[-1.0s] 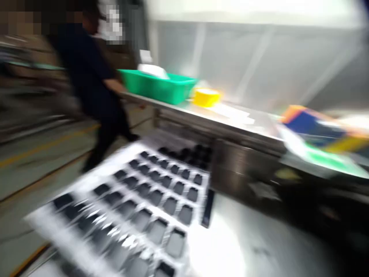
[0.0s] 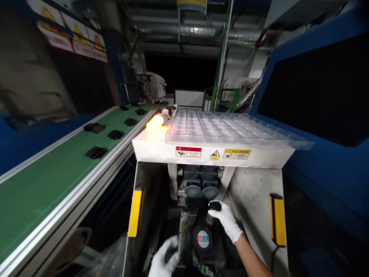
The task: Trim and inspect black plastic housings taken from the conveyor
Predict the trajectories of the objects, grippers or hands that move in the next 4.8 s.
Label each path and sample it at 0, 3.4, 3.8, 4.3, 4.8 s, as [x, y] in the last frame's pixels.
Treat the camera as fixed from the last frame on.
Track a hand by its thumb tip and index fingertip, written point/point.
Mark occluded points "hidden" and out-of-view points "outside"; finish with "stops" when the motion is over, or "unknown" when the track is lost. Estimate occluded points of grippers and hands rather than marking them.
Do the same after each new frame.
black plastic housing: [96, 152] [91, 164] [78, 170] [84, 167] outside
black plastic housing: [94, 128] [94, 128] [94, 128] [63, 135] hidden
left hand: [188, 232]/[186, 226] outside [81, 141]/[78, 137] [67, 134]/[67, 132] unknown
right hand: [211, 206]/[211, 205] [76, 164]/[85, 159] [73, 169]/[69, 163] [79, 166]/[82, 159] unknown

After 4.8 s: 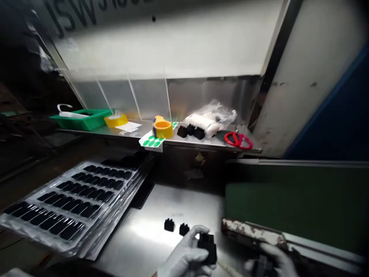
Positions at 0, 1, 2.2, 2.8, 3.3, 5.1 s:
black plastic housing: outside [143, 267] [150, 253] [140, 259] [131, 262] [157, 249]
black plastic housing: [207, 249] [128, 261] [134, 246] [125, 254] [115, 257] hidden
left hand: [215, 256]/[212, 231] outside/[135, 243] [123, 268]/[142, 231] [131, 253]/[132, 233] [125, 252]/[121, 222] unknown

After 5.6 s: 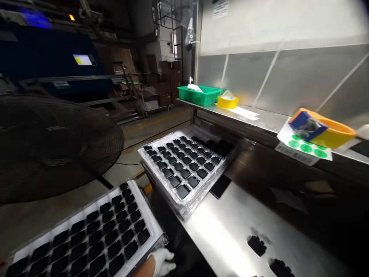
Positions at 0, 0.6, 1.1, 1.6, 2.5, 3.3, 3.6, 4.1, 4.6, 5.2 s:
left hand: [183, 235]/[184, 237] [224, 264]/[225, 258] outside outside outside/[315, 259] outside [328, 273]/outside outside outside outside

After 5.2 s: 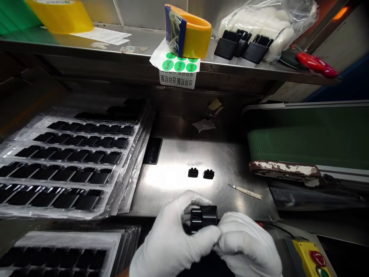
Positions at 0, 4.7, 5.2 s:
black plastic housing: [227, 46] [312, 107] [275, 213]
left hand: [216, 232]/[212, 217] outside/[325, 74] outside/[284, 181]

